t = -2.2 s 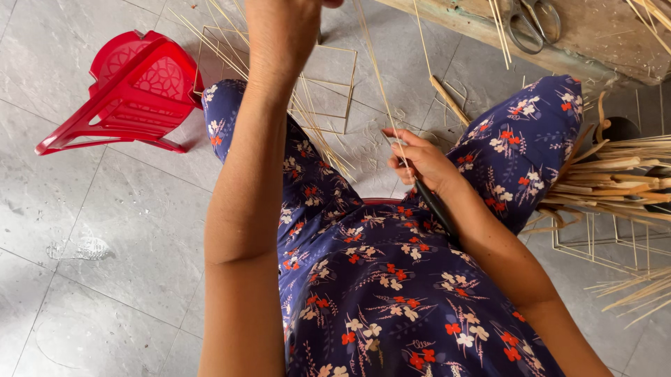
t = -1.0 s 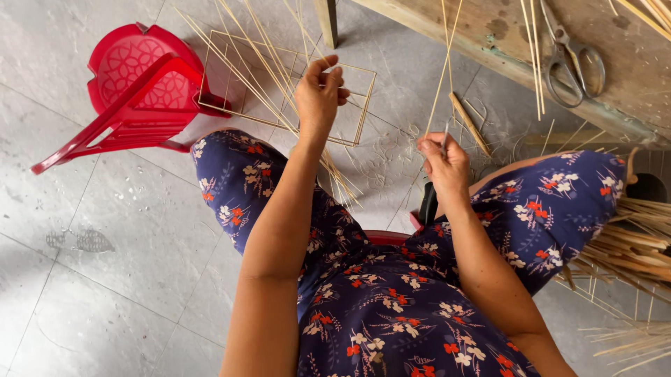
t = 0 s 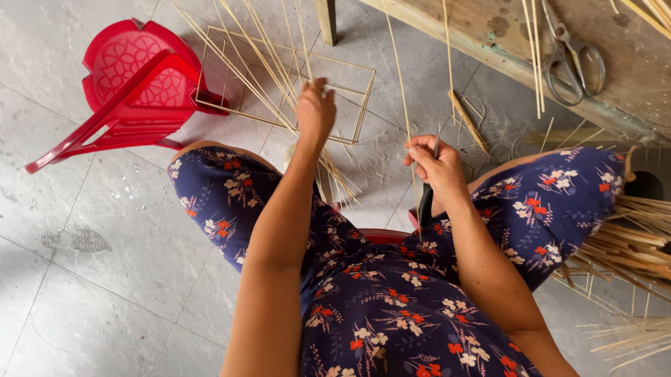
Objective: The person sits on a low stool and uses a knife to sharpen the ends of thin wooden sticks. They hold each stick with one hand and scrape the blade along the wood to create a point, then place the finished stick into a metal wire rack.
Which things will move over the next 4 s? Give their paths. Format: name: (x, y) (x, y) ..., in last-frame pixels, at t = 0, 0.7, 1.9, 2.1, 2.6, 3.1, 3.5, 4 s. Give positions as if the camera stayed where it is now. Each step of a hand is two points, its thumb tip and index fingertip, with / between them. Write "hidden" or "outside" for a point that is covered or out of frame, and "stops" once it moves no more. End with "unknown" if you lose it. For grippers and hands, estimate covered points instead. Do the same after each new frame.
black-handled knife: (431, 178) (435, 187) (438, 232) (441, 229) (490, 214) (566, 187) (617, 193) (427, 232)
thin wooden stick: (405, 105) (399, 106) (459, 185) (465, 183) (465, 192) (442, 209) (346, 224) (426, 187)
left hand: (335, 90)/(327, 79) (404, 111)/(409, 106) (415, 228)/(416, 219) (403, 237)/(412, 227) (351, 269)/(361, 261) (313, 276)/(324, 267) (313, 260)/(323, 252) (393, 222)/(397, 217)
right hand: (411, 148)/(407, 146) (420, 155)/(404, 158) (427, 231)/(423, 197) (433, 228)/(426, 200) (484, 203)/(480, 177) (563, 170)/(561, 149) (624, 155)/(631, 134) (419, 230)/(406, 195)

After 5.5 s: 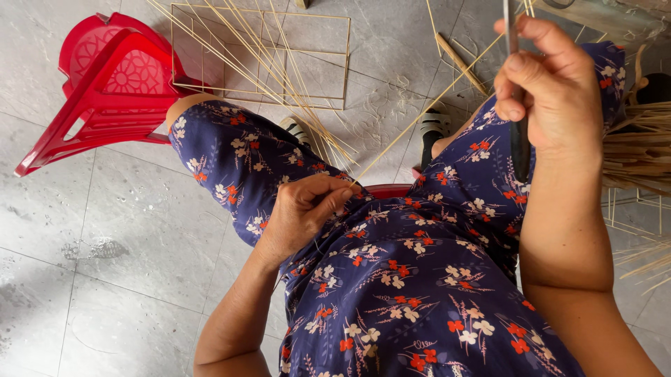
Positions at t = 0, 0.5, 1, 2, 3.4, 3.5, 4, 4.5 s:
black-handled knife: (517, 89) (453, 124) (403, 161) (461, 111) (411, 155) (411, 150) (466, 109) (422, 142)
thin wooden stick: (404, 132) (404, 122) (399, 118) (400, 118) (406, 113) (406, 112) (409, 116) (401, 116)
left hand: (348, 189)/(355, 185) (372, 161)/(380, 154) (368, 158)/(376, 150) (355, 164)/(361, 154) (379, 142)/(382, 144) (378, 142)/(382, 141) (364, 157)/(373, 151) (354, 158)/(372, 171)
right hand: (508, 56)/(505, 35) (444, 110)/(427, 83) (394, 157)/(378, 128) (443, 103)/(434, 75) (398, 151)/(386, 121) (398, 149)/(387, 122) (446, 106)/(442, 75) (405, 141)/(394, 115)

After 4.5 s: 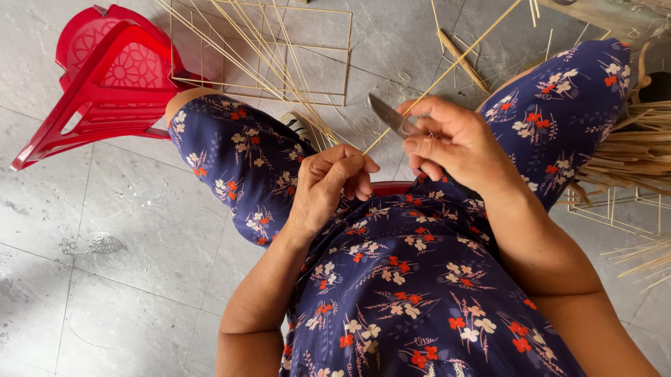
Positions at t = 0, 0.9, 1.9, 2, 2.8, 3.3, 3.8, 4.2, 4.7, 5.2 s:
black-handled knife: (425, 141) (442, 127) (436, 132) (444, 126) (445, 113) (497, 75) (522, 53) (462, 78) (439, 83) (434, 84)
thin wooden stick: (404, 115) (398, 118) (399, 122) (401, 122) (384, 122) (376, 124) (194, 211) (250, 79) (271, 68) (270, 60)
left hand: (356, 157)/(373, 170) (359, 162)/(373, 165) (361, 174)/(373, 165) (357, 174)/(369, 167) (336, 182)/(349, 175) (290, 211)/(303, 203) (188, 204)/(202, 192) (253, 83)/(253, 71) (295, 74)/(287, 70) (295, 90)/(284, 87)
right hand: (408, 141)/(397, 114) (424, 126)/(414, 93) (423, 122)/(414, 98) (430, 115)/(421, 92) (429, 104)/(421, 79) (484, 50)/(481, 28) (516, 13)/outside (450, 50)/(455, 10) (421, 58)/(414, 39) (413, 51)/(405, 35)

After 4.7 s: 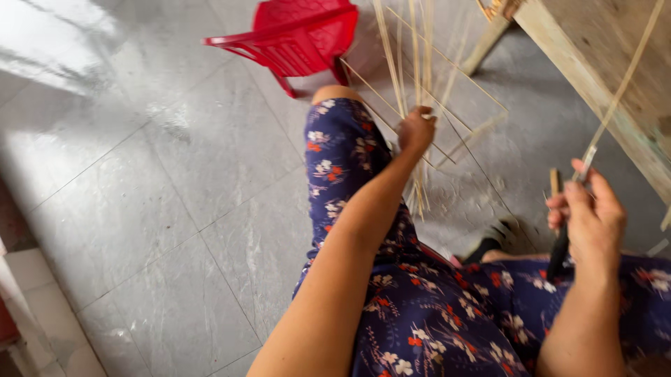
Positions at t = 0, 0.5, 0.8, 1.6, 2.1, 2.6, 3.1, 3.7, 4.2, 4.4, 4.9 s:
black-handled knife: (570, 212) (567, 210) (579, 192) (506, 203) (557, 209) (568, 200) (550, 208) (549, 208) (555, 206) (533, 212) (540, 209)
thin wooden stick: (629, 73) (629, 73) (633, 90) (573, 69) (493, 79) (584, 106) (586, 140) (615, 179) (576, 196) (567, 199) (559, 204)
left hand: (434, 117)/(429, 109) (422, 129)/(415, 120) (419, 125)/(408, 111) (494, 125)/(499, 124) (492, 134)/(498, 113) (504, 163)/(515, 141) (497, 168)/(506, 158) (500, 189)/(511, 178) (462, 205)/(474, 195) (484, 197)/(493, 189) (477, 200)/(487, 193)
right hand: (571, 183)/(574, 164) (570, 174)/(569, 157) (570, 154)/(592, 144) (490, 179)/(489, 187) (579, 163)/(545, 154) (582, 168)/(608, 134) (545, 192)/(562, 142) (533, 192)/(533, 163) (544, 189)/(543, 163) (518, 197)/(518, 168) (528, 192)/(525, 168)

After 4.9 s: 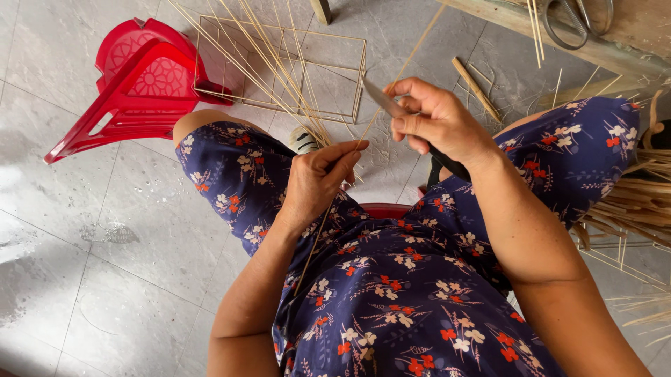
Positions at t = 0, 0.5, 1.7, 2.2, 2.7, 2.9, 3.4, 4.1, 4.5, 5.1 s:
black-handled knife: (415, 129) (427, 119) (434, 112) (450, 96) (435, 112) (425, 116) (419, 123) (424, 120) (443, 107) (503, 77)
thin wooden stick: (362, 141) (350, 153) (350, 151) (333, 171) (337, 147) (345, 156) (355, 142) (355, 147) (352, 151) (308, 168)
left hand: (358, 153)/(365, 141) (337, 181)/(341, 163) (339, 166)/(347, 158) (319, 188)/(328, 179) (325, 169)/(334, 161) (338, 167)/(347, 160) (355, 146)/(365, 139) (348, 156)/(359, 154) (329, 176)/(339, 171) (289, 191)/(300, 186)
right hand: (394, 121)/(382, 99) (408, 107)/(398, 86) (418, 95)/(411, 76) (435, 78)/(432, 57) (421, 97)/(409, 52) (407, 105)/(393, 71) (399, 116)/(383, 90) (407, 109)/(393, 85) (431, 90)/(421, 65) (493, 49)/(487, 20)

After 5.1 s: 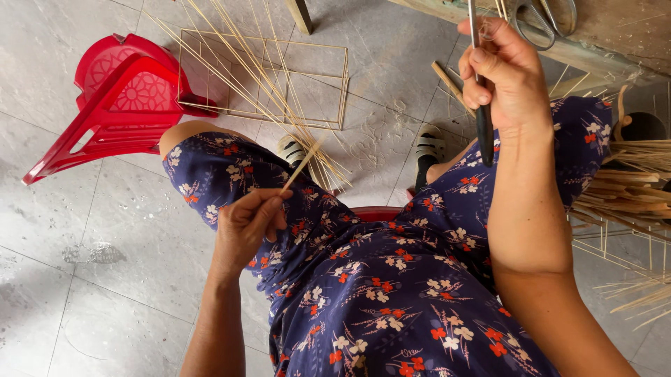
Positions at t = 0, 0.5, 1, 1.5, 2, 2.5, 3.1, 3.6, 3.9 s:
black-handled knife: (480, 79) (409, 126) (409, 120) (434, 98) (476, 71) (413, 128) (400, 131) (437, 103) (463, 87)
thin wooden stick: (297, 173) (357, 107) (368, 113) (349, 141) (311, 148) (335, 111) (356, 118) (347, 136) (328, 153)
left hand: (279, 196)/(290, 191) (351, 119)/(361, 113) (361, 124)/(373, 121) (327, 164)/(338, 163) (287, 180)/(300, 179) (326, 127)/(338, 124) (348, 130)/(359, 128) (327, 158)/(338, 156) (300, 181)/(311, 176)
right hand: (469, 52)/(462, 25) (397, 114)/(377, 81) (393, 109)/(379, 87) (421, 82)/(410, 63) (467, 41)/(464, 8) (396, 106)/(375, 79) (378, 115)/(361, 96) (423, 79)/(407, 59) (454, 60)/(442, 38)

